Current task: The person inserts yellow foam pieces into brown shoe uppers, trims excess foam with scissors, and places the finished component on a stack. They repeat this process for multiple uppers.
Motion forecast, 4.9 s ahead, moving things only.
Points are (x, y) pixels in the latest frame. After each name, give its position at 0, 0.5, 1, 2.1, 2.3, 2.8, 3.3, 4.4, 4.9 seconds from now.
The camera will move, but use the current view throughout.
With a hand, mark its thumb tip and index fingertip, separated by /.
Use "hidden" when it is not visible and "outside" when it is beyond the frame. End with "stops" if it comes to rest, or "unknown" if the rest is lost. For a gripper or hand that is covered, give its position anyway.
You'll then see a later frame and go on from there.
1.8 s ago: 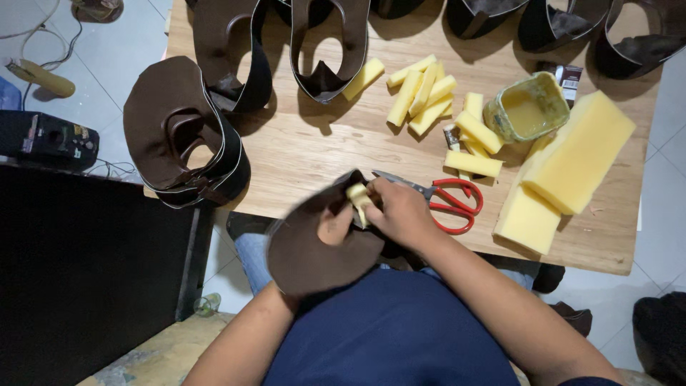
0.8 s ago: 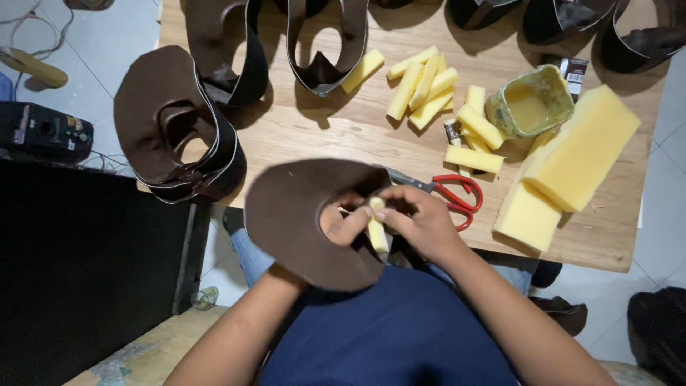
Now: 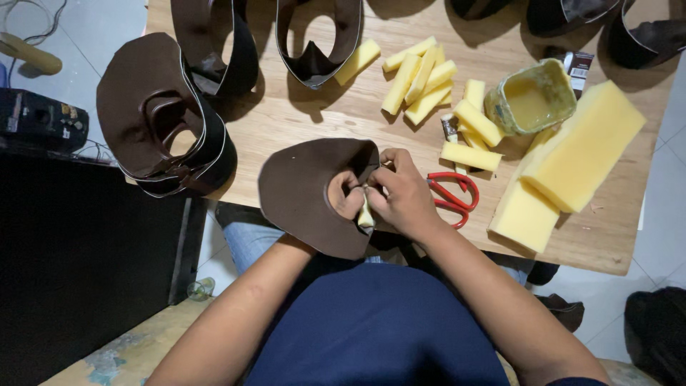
brown and black shoe upper: (317, 197) (305, 191) (309, 192) (301, 208) (308, 217) (312, 231) (319, 236) (355, 233) (353, 237)
yellow foam strip: (366, 210) (361, 202) (362, 200) (364, 201) (366, 205) (356, 185) (363, 195) hidden hidden
left hand: (364, 188)/(355, 192) (355, 178)/(352, 179) (358, 176)/(355, 167) (354, 189)/(353, 190) (357, 200)/(356, 195) (356, 204)/(345, 179) (354, 201)/(356, 197) (349, 209)/(342, 208) (347, 212)/(339, 214)
right hand: (366, 189)/(369, 178) (363, 188)/(370, 182) (362, 192)/(368, 175) (361, 177)/(372, 150) (367, 174)/(369, 152) (361, 192)/(373, 197) (367, 192)/(373, 196) (359, 199)/(370, 191) (358, 192)/(367, 188)

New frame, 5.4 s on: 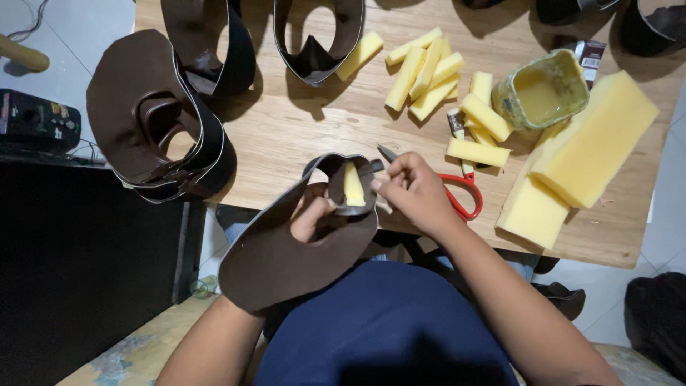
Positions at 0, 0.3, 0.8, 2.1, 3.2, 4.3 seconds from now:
brown and black shoe upper: (302, 241) (327, 249) (288, 259) (312, 247) (410, 256) (357, 263)
yellow foam strip: (353, 184) (368, 206) (365, 211) (366, 210) hidden hidden
left hand: (344, 225)/(351, 209) (343, 208)/(359, 215) (339, 214)/(351, 214) (355, 205)/(362, 191) (369, 207)/(385, 201) (369, 216)/(376, 214)
right hand: (369, 186)/(381, 173) (369, 218)/(368, 197) (376, 205)/(380, 183) (362, 189)/(369, 162) (400, 181)/(419, 169) (398, 209)/(401, 200)

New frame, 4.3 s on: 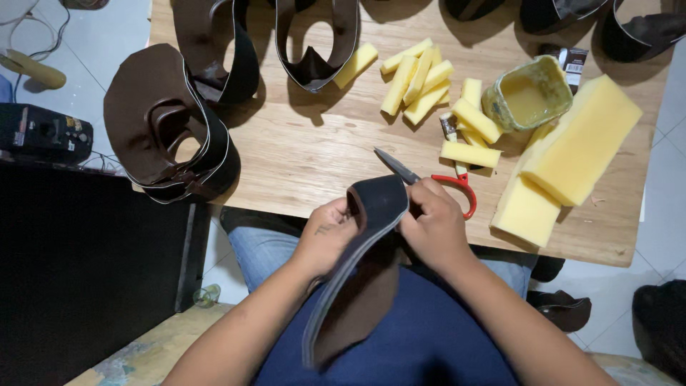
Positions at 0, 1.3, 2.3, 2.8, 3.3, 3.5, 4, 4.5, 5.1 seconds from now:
brown and black shoe upper: (356, 263) (294, 261) (293, 201) (304, 205) (322, 274) (327, 268) (341, 255) (328, 263) (332, 261)
left hand: (368, 217)/(375, 215) (363, 222)/(366, 203) (366, 218)/(378, 218) (372, 222)/(383, 223) (345, 192)/(349, 194) (350, 205)/(346, 183) (352, 196)/(344, 171) (335, 187)/(334, 178) (351, 188)/(352, 192)
right hand: (396, 209)/(398, 201) (366, 222)/(371, 202) (373, 207)/(388, 186) (374, 205)/(380, 190) (375, 224)/(385, 211) (362, 225)/(368, 207) (358, 223)/(352, 204) (357, 211)/(370, 202) (367, 203)/(391, 204)

